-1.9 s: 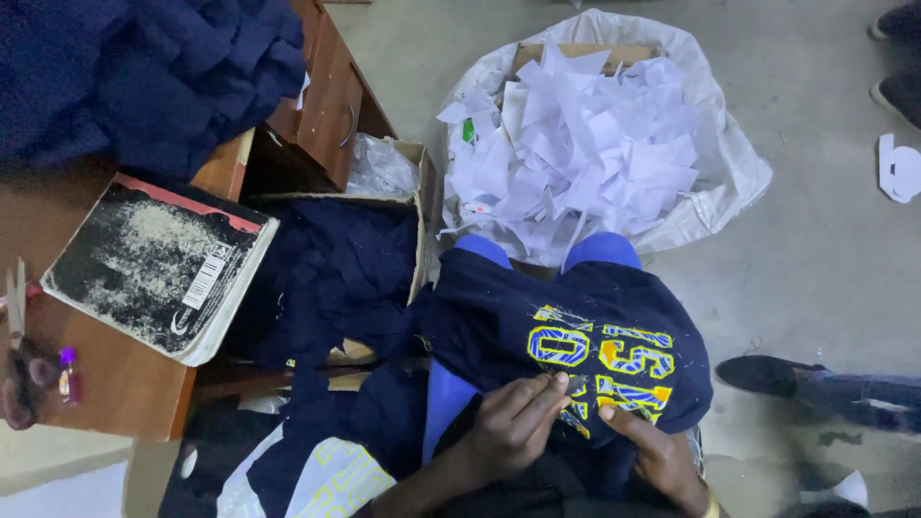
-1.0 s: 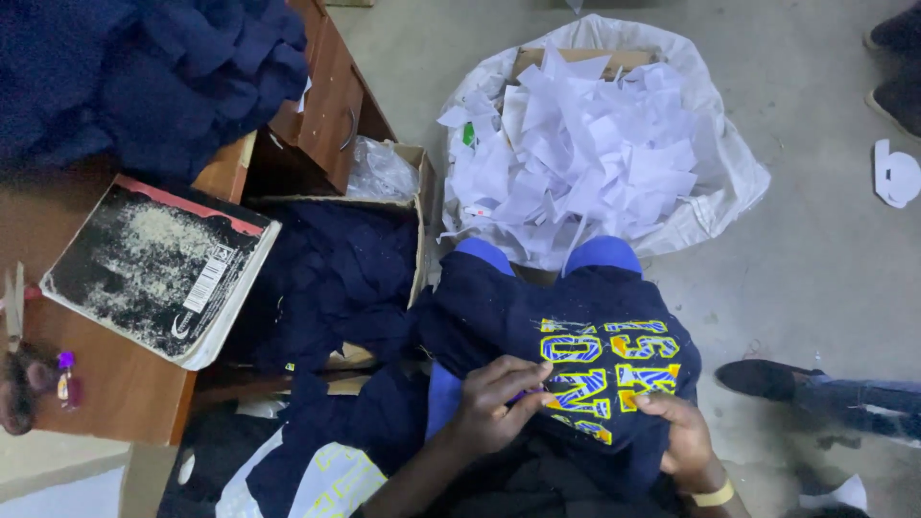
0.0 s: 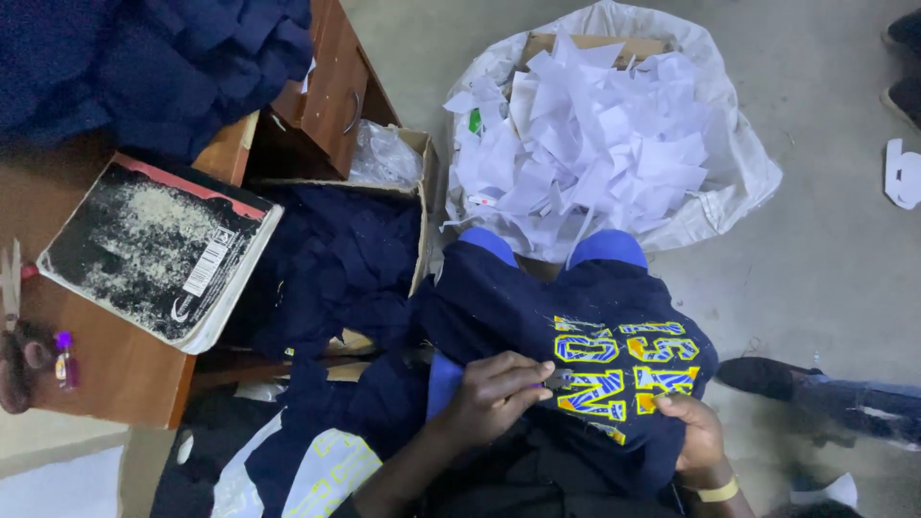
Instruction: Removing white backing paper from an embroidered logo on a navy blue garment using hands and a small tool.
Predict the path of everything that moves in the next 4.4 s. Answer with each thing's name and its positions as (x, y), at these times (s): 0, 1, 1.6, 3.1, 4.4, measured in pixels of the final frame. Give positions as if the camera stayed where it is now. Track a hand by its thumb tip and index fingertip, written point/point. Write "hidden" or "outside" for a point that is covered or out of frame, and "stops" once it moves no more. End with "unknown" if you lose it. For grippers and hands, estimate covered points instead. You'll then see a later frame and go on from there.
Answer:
small purple thread snips: (548, 383) (549, 387) (591, 412) (569, 392) (586, 385)
left hand: (549, 390)/(550, 366) (550, 395)/(555, 379) (592, 426)/(596, 407) (575, 401)/(574, 378) (591, 392)/(586, 366)
right hand: (658, 397)/(634, 362) (664, 406)/(635, 378) (611, 379)/(599, 375) (631, 431)/(631, 397) (622, 409)/(626, 375)

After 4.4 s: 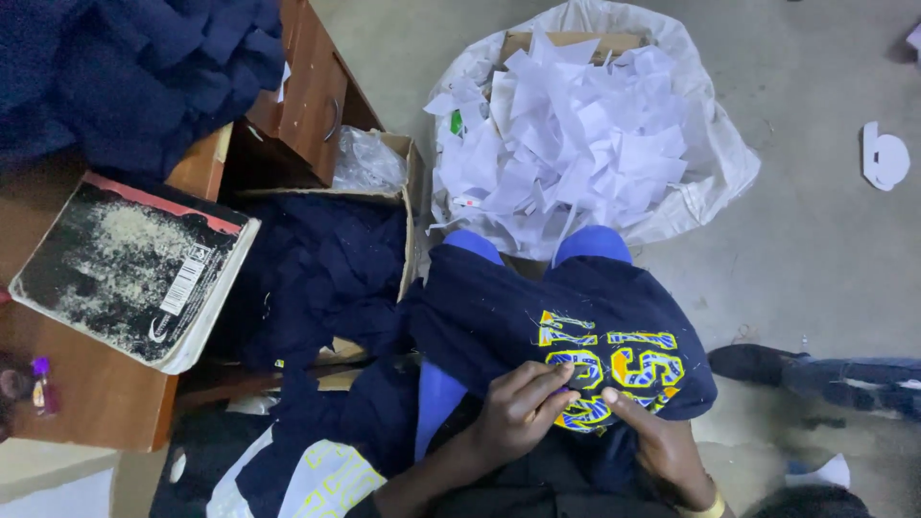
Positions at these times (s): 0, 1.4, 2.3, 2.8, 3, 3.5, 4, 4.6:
navy garment with yellow and blue lettering: (571, 345) (568, 346) (566, 348) (569, 348) (566, 351) (549, 348) (563, 347) (566, 351)
small purple thread snips: (568, 386) (578, 389) (575, 380) (557, 375) (555, 374) (533, 361) (539, 375) (548, 382)
left hand: (575, 392)/(568, 367) (585, 399)/(577, 372) (579, 390)/(573, 370) (565, 384)/(559, 361) (559, 383)/(557, 364) (543, 369)/(540, 344) (547, 382)/(539, 357) (556, 391)/(545, 363)
right hand: (608, 406)/(611, 371) (628, 426)/(622, 396) (628, 433)/(624, 407) (634, 423)/(631, 398) (638, 397)/(621, 371) (629, 449)/(594, 404) (650, 361)/(623, 345) (659, 379)/(628, 354)

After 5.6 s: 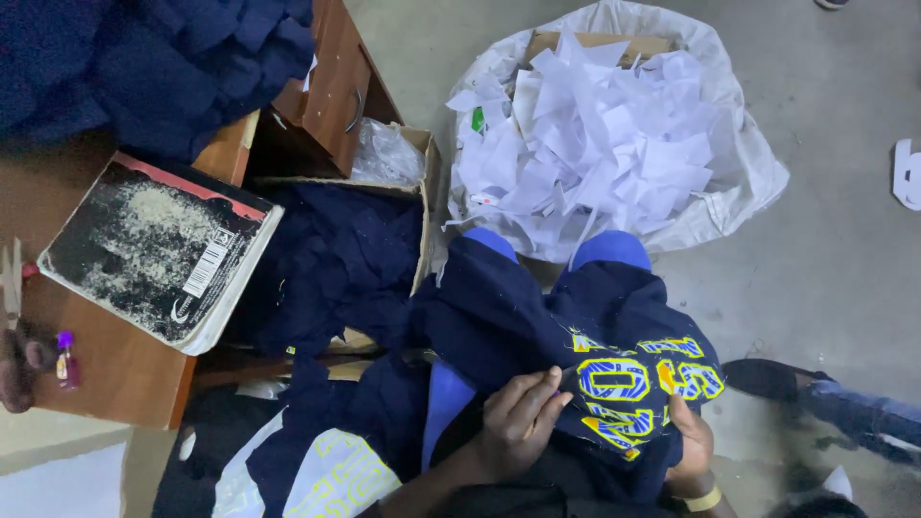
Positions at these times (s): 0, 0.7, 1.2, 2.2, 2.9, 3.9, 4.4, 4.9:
small purple thread snips: (557, 390) (563, 389) (557, 376) (564, 378) (573, 367) (588, 388) (577, 379) (577, 374)
left hand: (568, 392)/(557, 372) (568, 396)/(564, 377) (560, 387)/(551, 363) (569, 385)/(563, 361) (579, 374)/(576, 350) (590, 394)/(588, 375) (581, 387)/(578, 368) (580, 382)/(576, 363)
right hand: (678, 388)/(640, 371) (677, 411)/(668, 388) (665, 436)/(634, 392) (645, 439)/(634, 371) (651, 407)/(642, 377) (647, 423)/(639, 405) (648, 445)/(642, 430) (628, 442)/(636, 388)

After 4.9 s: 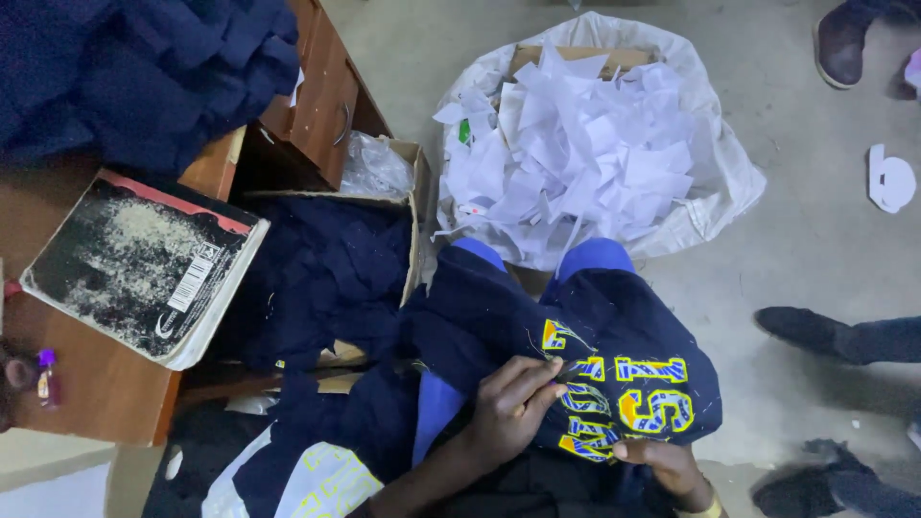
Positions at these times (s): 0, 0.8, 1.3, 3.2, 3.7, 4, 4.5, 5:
navy garment with yellow and blue lettering: (570, 360) (571, 361) (570, 363) hidden (563, 355) (551, 362) (570, 356) (578, 365)
small purple thread snips: (560, 376) (568, 374) (565, 373) (534, 377) (545, 372) (542, 367) (576, 403) (560, 375)
left hand: (563, 383)/(559, 365) (572, 383)/(568, 359) (567, 382)/(567, 358) (540, 385)/(533, 364) (552, 381)/(551, 354) (553, 371)/(555, 349) (573, 404)/(568, 376) (564, 381)/(560, 356)

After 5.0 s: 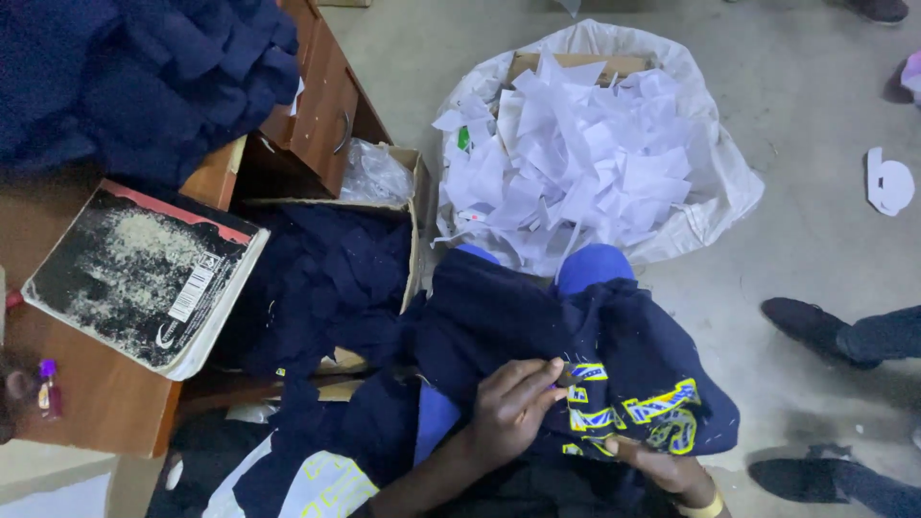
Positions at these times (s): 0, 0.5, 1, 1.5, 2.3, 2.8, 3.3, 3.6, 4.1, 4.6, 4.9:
left hand: (564, 387)/(560, 363) (562, 390)/(561, 375) (561, 392)/(556, 371) (559, 391)/(559, 376) (566, 393)/(564, 368) (564, 392)/(561, 369) (564, 389)/(565, 370) (552, 393)/(549, 370) (555, 396)/(556, 376) (553, 397)/(554, 376) (553, 400)/(557, 386)
right hand: (618, 441)/(603, 421) (623, 428)/(625, 383) (612, 456)/(609, 415) (614, 452)/(620, 401) (612, 451)/(613, 402) (614, 449)/(609, 404) (615, 450)/(611, 406) (645, 434)/(636, 382) (640, 442)/(642, 388) (641, 446)/(647, 388) (642, 439)/(644, 385)

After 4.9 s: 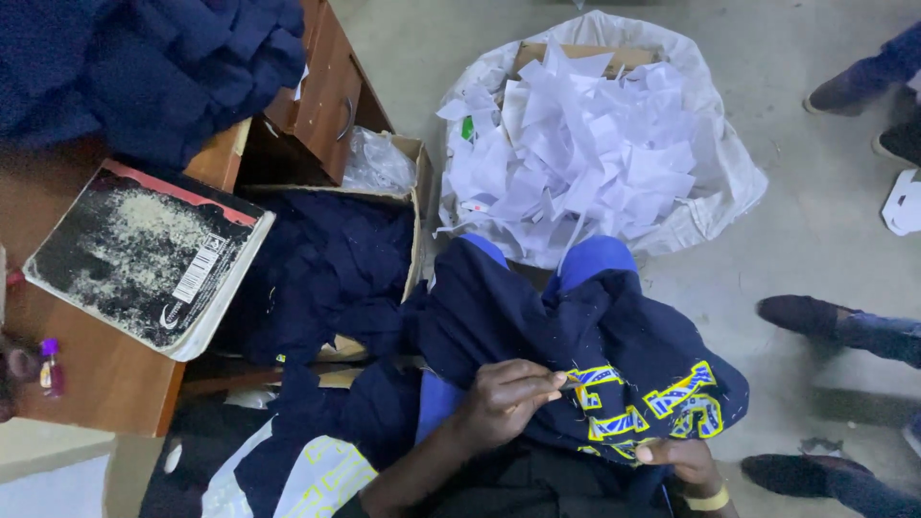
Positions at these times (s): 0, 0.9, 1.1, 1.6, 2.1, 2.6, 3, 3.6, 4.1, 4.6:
small purple thread snips: (561, 384) (562, 376) (523, 340) (487, 348) (487, 342) (571, 371) (578, 375) (588, 375) (595, 374) (591, 355)
left hand: (558, 389)/(562, 375) (560, 383)/(562, 362) (558, 362)/(543, 314) (527, 360)/(508, 349) (523, 340)/(516, 329) (593, 380)/(583, 322) (588, 381)/(585, 337) (589, 380)/(597, 345) (592, 379)/(600, 345) (589, 364)/(597, 330)
right hand: (642, 430)/(645, 378) (628, 439)/(628, 388) (613, 442)/(607, 403) (671, 357)/(678, 339) (638, 350)/(594, 333) (687, 393)/(652, 354) (681, 397)/(646, 361) (684, 401)/(648, 362) (685, 394)/(651, 361) (682, 379)/(649, 351)

